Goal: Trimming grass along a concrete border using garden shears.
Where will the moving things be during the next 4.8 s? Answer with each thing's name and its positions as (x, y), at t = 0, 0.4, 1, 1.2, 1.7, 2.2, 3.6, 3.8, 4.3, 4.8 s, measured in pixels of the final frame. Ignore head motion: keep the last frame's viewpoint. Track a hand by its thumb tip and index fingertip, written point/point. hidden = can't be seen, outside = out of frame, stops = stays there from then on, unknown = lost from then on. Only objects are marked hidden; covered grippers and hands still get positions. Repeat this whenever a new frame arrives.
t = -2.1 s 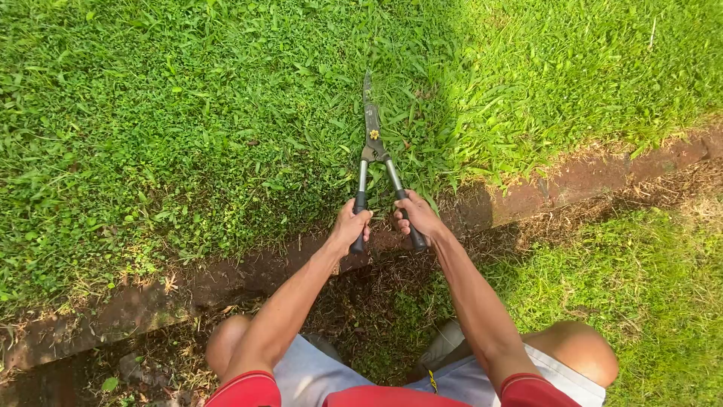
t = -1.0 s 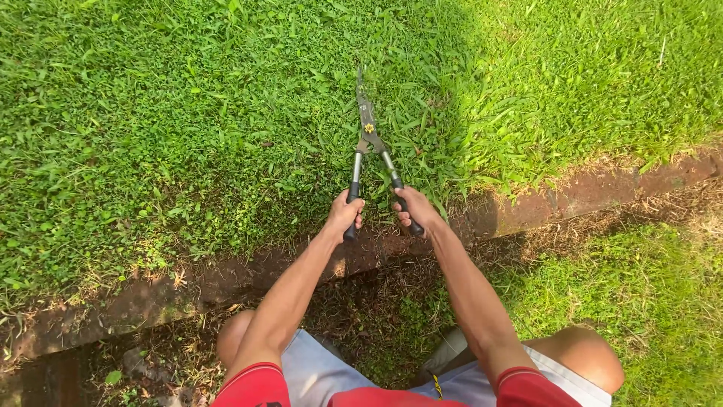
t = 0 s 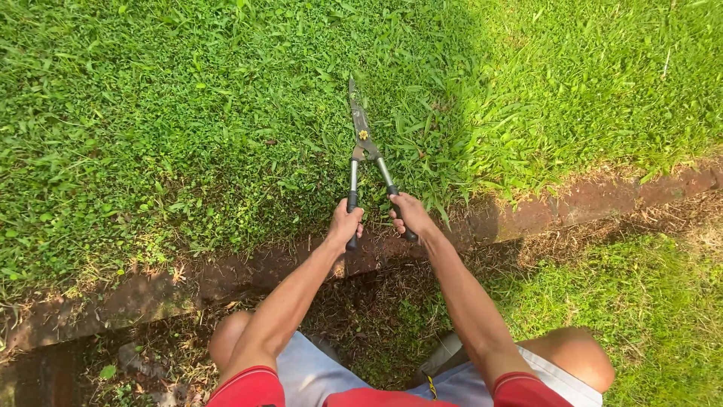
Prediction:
garden shears with black grips and yellow pivot knob: (366, 148) (360, 145) (356, 148) (358, 148) (358, 156) (346, 160) (336, 167) (338, 168) (324, 165) (316, 173)
left hand: (359, 212)/(358, 204) (355, 207)/(352, 198) (354, 210)/(349, 201) (354, 214)/(350, 206) (357, 222)/(352, 212) (352, 225)/(345, 218) (345, 234)/(337, 227) (331, 244)/(326, 232) (321, 243)/(315, 231) (318, 248)/(311, 236)
right hand: (393, 199)/(390, 200) (388, 194)/(386, 197) (383, 198)/(379, 201) (391, 198)/(387, 200) (384, 208)/(384, 207) (376, 209)/(378, 208) (369, 215)/(368, 217) (387, 211)/(385, 212) (378, 206)/(378, 207) (370, 212)/(373, 211)

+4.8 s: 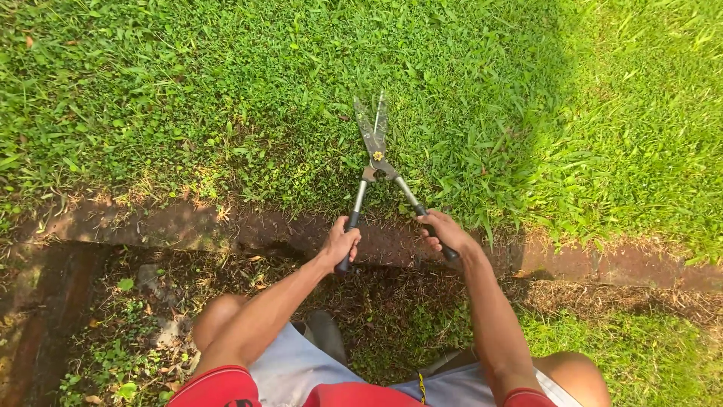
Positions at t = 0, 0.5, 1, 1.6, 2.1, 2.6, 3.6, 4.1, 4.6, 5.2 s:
garden shears with black grips and yellow pivot knob: (381, 166) (388, 167) (399, 173) (407, 169) (404, 168) (420, 182) (431, 182) (444, 191) (456, 196) (457, 191)
left hand: (358, 237)/(354, 224) (362, 235)/(360, 226) (379, 237)/(375, 227) (370, 231)/(370, 220) (370, 229)/(369, 219) (366, 234)/(368, 223) (378, 231)/(380, 221) (375, 238)/(381, 227) (409, 246)/(408, 237) (416, 250)/(415, 238)
right hand: (419, 219)/(422, 219) (420, 225)/(419, 225) (418, 228)/(416, 229) (431, 226)/(431, 227) (430, 224)/(427, 224) (449, 242)/(445, 242) (449, 244)/(445, 243) (466, 262)/(464, 262) (455, 256)/(452, 257) (472, 256)/(465, 254)

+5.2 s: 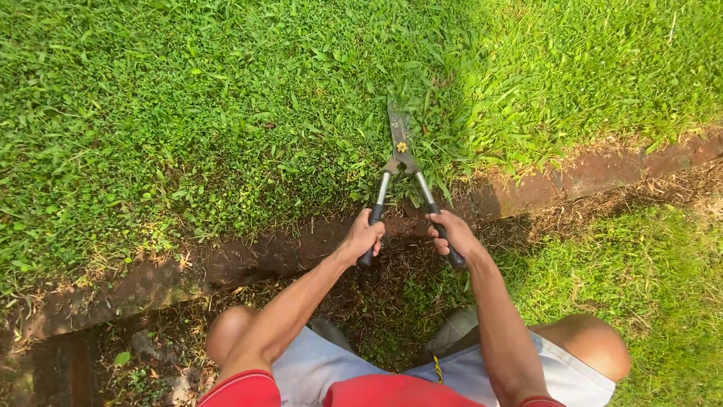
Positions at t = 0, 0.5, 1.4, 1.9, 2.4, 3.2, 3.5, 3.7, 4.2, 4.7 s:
garden shears with black grips and yellow pivot knob: (401, 159) (404, 153) (406, 135) (402, 128) (400, 121) (394, 114) (383, 124) (382, 140) (381, 138) (370, 141)
left hand: (383, 230)/(378, 218) (373, 218)/(371, 206) (371, 198)/(371, 186) (384, 189)/(381, 179) (385, 180)/(382, 173) (382, 173)/(377, 163) (368, 191)/(364, 179) (337, 211)/(338, 194) (358, 204)/(356, 193) (353, 215)/(348, 200)
right hand: (435, 216)/(428, 216) (440, 208)/(435, 210) (439, 186)/(438, 188) (424, 178)/(422, 180) (419, 169)/(415, 173) (415, 162)/(411, 168) (418, 173)/(416, 175) (442, 183)/(436, 184) (416, 189)/(414, 192) (413, 190)/(411, 192)

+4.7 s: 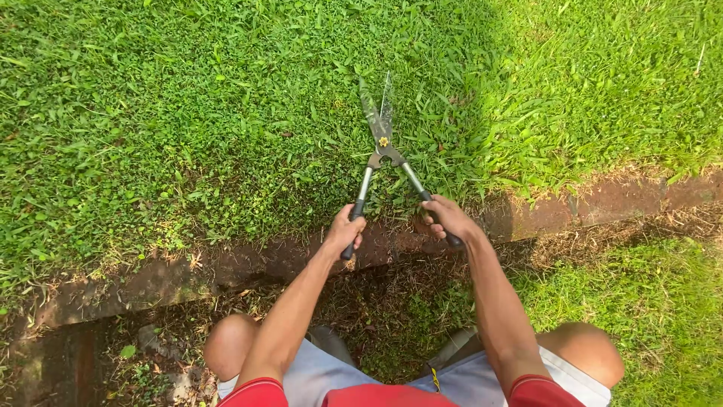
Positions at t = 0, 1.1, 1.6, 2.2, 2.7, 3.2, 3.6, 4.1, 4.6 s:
garden shears with black grips and yellow pivot knob: (385, 153) (380, 144) (368, 153) (349, 142) (344, 146) (338, 138) (341, 137) (335, 143) (334, 151)
left hand: (364, 224)/(360, 209) (353, 209)/(355, 199) (333, 217)/(335, 201) (337, 208)/(337, 198) (333, 209)/(331, 197) (342, 201)/(340, 193) (343, 196)/(341, 188) (323, 215)/(321, 202) (326, 218)/(323, 204)
right hand: (425, 204)/(423, 205) (417, 187)/(413, 190) (423, 188)/(418, 191) (391, 184)/(390, 186) (389, 183)/(385, 190) (370, 182)/(367, 186) (371, 180)/(370, 183) (384, 185)/(383, 187) (376, 192)/(377, 195)

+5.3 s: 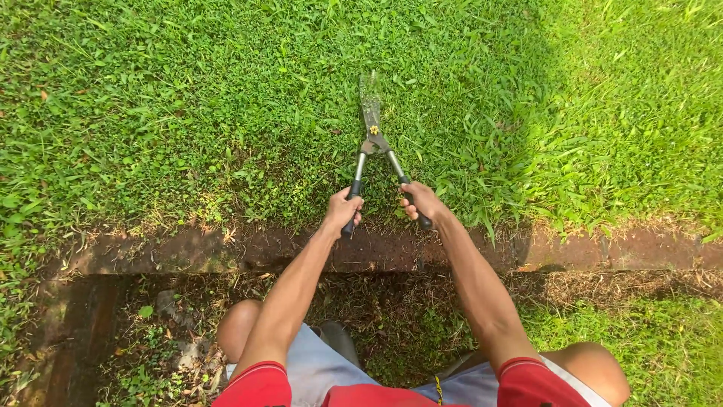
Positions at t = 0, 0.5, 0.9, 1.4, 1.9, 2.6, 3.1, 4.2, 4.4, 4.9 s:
garden shears with black grips and yellow pivot knob: (375, 141) (381, 145) (371, 152) (364, 150) (348, 162) (331, 171) (326, 165) (328, 144) (321, 146) (339, 143)
left hand: (359, 202)/(358, 188) (353, 203)/(352, 188) (340, 216)/(336, 195) (347, 210)/(341, 191) (328, 236)/(320, 213) (309, 241)/(303, 219) (327, 231)/(318, 212) (313, 209)/(306, 188) (326, 205)/(320, 189) (339, 203)/(329, 186)
right hand: (406, 188)/(402, 191) (417, 189)/(413, 193) (418, 193)/(416, 197) (398, 192)/(397, 194) (409, 194)/(402, 198) (386, 203)/(383, 205) (366, 202)/(367, 207) (372, 180)/(369, 187) (350, 182)/(347, 187) (364, 184)/(363, 187)

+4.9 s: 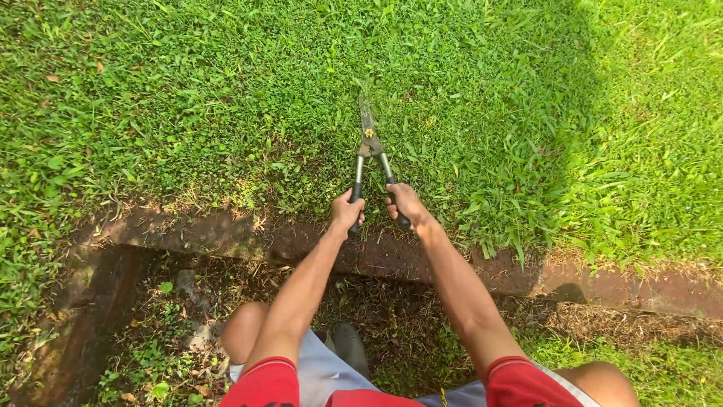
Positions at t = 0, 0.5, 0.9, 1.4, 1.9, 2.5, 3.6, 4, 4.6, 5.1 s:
garden shears with black grips and yellow pivot knob: (371, 145) (375, 145) (382, 156) (386, 158) (396, 173) (397, 172) (415, 171) (429, 171) (438, 177) (431, 167)
left hand: (362, 203)/(354, 186) (342, 201)/(342, 182) (341, 216)/(342, 198) (350, 214)/(350, 194) (352, 225)/(355, 208) (383, 231)/(382, 218) (397, 228)/(393, 212) (398, 227)/(397, 210) (388, 230)/(391, 210) (411, 227)/(409, 212)
right hand: (390, 187)/(389, 190) (406, 181)/(402, 186) (420, 203)/(418, 205) (420, 204)/(419, 207) (429, 218)/(428, 222) (410, 218)/(414, 220) (432, 220)/(426, 223) (449, 224)/(446, 231) (461, 227)/(458, 231) (440, 216)/(437, 220)

